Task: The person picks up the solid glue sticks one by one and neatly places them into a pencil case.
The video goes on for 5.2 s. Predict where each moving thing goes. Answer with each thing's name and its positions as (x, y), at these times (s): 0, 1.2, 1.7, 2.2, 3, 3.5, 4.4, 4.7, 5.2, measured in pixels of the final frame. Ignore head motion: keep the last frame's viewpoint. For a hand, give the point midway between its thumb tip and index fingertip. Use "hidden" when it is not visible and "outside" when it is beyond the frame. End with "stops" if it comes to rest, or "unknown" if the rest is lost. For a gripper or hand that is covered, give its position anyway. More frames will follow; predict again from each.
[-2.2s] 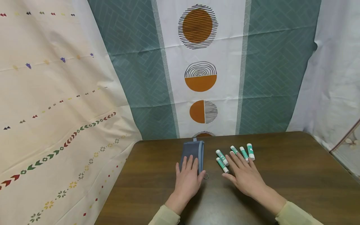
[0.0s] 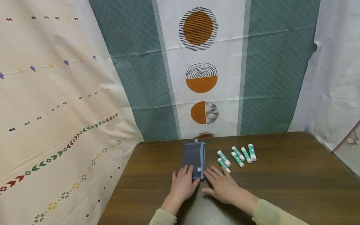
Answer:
left hand: (194, 174) (201, 176) (204, 171) (206, 168) (206, 169) (204, 171) stops
right hand: (202, 182) (212, 181) (223, 170) (226, 168) (228, 172) (229, 171) (230, 169) stops

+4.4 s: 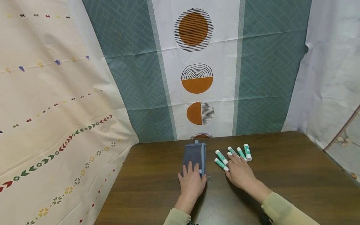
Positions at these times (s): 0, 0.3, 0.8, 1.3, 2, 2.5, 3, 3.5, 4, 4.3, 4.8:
green and white glue stick: (222, 164) (221, 164) (222, 163) (221, 162) (219, 162) (215, 165) (213, 164) (214, 167) (210, 171) (207, 170) (203, 171)
left hand: (199, 170) (200, 170) (200, 170) (199, 171) (199, 175) (199, 172) (197, 174) (197, 177) stops
right hand: (226, 169) (228, 169) (228, 168) (227, 167) (225, 168) (221, 170) (219, 170) (220, 172) (216, 174) (213, 173) (209, 172)

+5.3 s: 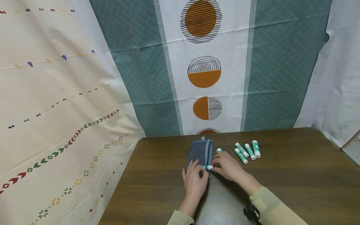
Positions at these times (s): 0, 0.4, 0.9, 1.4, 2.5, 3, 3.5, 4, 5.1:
green and white glue stick: (220, 151) (220, 151) (220, 151) (220, 151) (220, 151) (220, 151) (220, 151) (220, 158) (217, 160)
right hand: (210, 169) (209, 168) (208, 169) (208, 168) (226, 159) (225, 160) (226, 164) stops

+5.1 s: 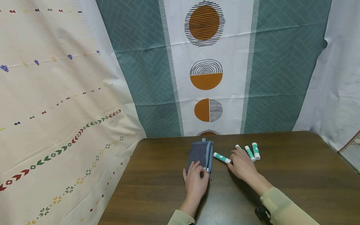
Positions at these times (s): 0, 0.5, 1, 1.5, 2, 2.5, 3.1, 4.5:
green and white glue stick: (222, 158) (224, 158) (225, 158) (224, 160) (218, 161) (213, 162) (209, 163) (203, 165)
right hand: (229, 164) (230, 164) (231, 163) (229, 165) (224, 166) (219, 166) (215, 166) (210, 168)

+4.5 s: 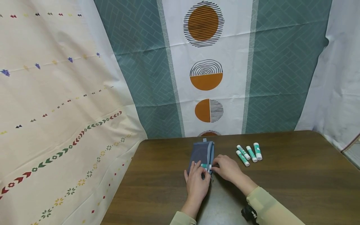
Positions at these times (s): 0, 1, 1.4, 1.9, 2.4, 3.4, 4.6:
right hand: (211, 169) (209, 169) (216, 164) (230, 158) (239, 156) (246, 165) (245, 166)

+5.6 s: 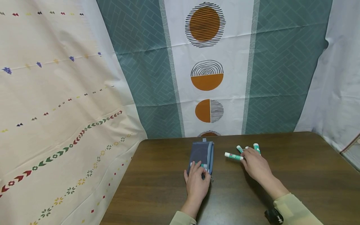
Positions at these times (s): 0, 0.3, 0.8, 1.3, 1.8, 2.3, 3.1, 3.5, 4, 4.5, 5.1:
green and white glue stick: (234, 156) (231, 156) (224, 157) (219, 158) (213, 159) (209, 160) (206, 162) (205, 162) (202, 162) stops
right hand: (240, 160) (237, 160) (230, 160) (223, 160) (219, 161) (214, 162) (213, 162) (212, 163) (209, 163) stops

